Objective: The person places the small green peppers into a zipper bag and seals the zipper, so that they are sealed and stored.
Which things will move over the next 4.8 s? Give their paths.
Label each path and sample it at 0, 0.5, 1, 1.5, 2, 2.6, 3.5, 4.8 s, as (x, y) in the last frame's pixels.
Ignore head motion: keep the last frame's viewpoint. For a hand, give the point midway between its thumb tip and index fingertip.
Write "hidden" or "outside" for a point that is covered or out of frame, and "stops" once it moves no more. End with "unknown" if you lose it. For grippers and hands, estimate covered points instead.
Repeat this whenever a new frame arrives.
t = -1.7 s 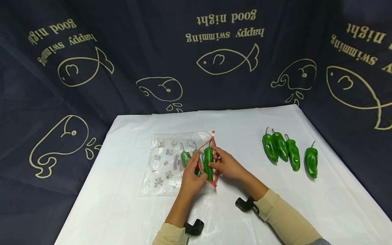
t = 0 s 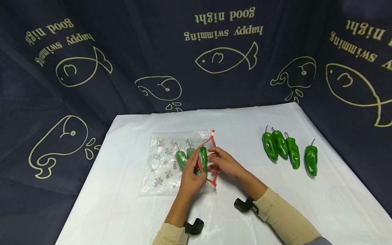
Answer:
small green pepper: (269, 146) (269, 146) (269, 146) (269, 146) (269, 146) (267, 142) (268, 143) (256, 142)
right hand: (209, 155) (205, 155) (211, 155) (230, 141) (248, 136) (263, 137) (266, 141) (259, 137)

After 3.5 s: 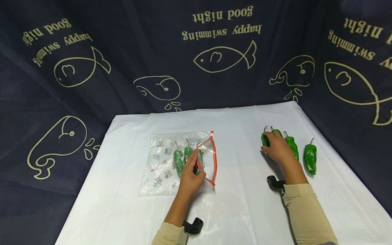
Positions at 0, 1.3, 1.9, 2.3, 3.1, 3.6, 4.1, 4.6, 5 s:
small green pepper: (266, 142) (255, 141) (241, 143) (234, 146) (220, 155) (217, 161) (212, 159) (209, 159) (207, 160)
right hand: (265, 140) (258, 136) (245, 136) (237, 139) (223, 149) (219, 154) (214, 153) (210, 152) (209, 154)

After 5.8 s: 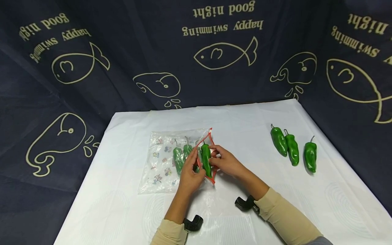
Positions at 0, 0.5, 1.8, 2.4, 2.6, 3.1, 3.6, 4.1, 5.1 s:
small green pepper: (279, 140) (279, 140) (279, 140) (279, 140) (279, 140) (279, 140) (278, 140) (277, 139) (270, 136)
right hand: (209, 154) (207, 155) (228, 142) (260, 131) (268, 130) (278, 131) (280, 133) (276, 133) (268, 131)

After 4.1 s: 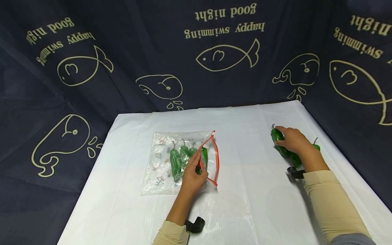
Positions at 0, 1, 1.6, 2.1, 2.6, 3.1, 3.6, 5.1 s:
small green pepper: (279, 141) (271, 138) (260, 139) (248, 141) (238, 143) (228, 154) (222, 160) (210, 157)
right hand: (279, 135) (270, 132) (261, 133) (249, 134) (240, 137) (228, 148) (222, 154) (212, 152)

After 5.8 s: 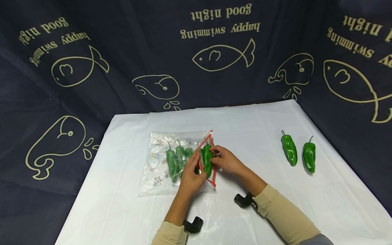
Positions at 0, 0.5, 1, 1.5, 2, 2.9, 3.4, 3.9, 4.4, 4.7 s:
right hand: (210, 156) (208, 156) (208, 154) (215, 150) (231, 145) (269, 135) (282, 137) (285, 140) stops

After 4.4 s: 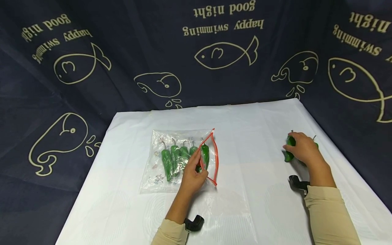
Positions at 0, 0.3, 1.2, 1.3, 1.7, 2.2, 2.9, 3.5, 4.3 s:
small green pepper: (290, 148) (290, 148) (284, 147) (282, 146) (269, 147) (254, 146) (238, 149) (226, 161) (213, 157)
right hand: (289, 141) (290, 141) (287, 139) (285, 138) (272, 139) (258, 140) (242, 143) (228, 154) (215, 152)

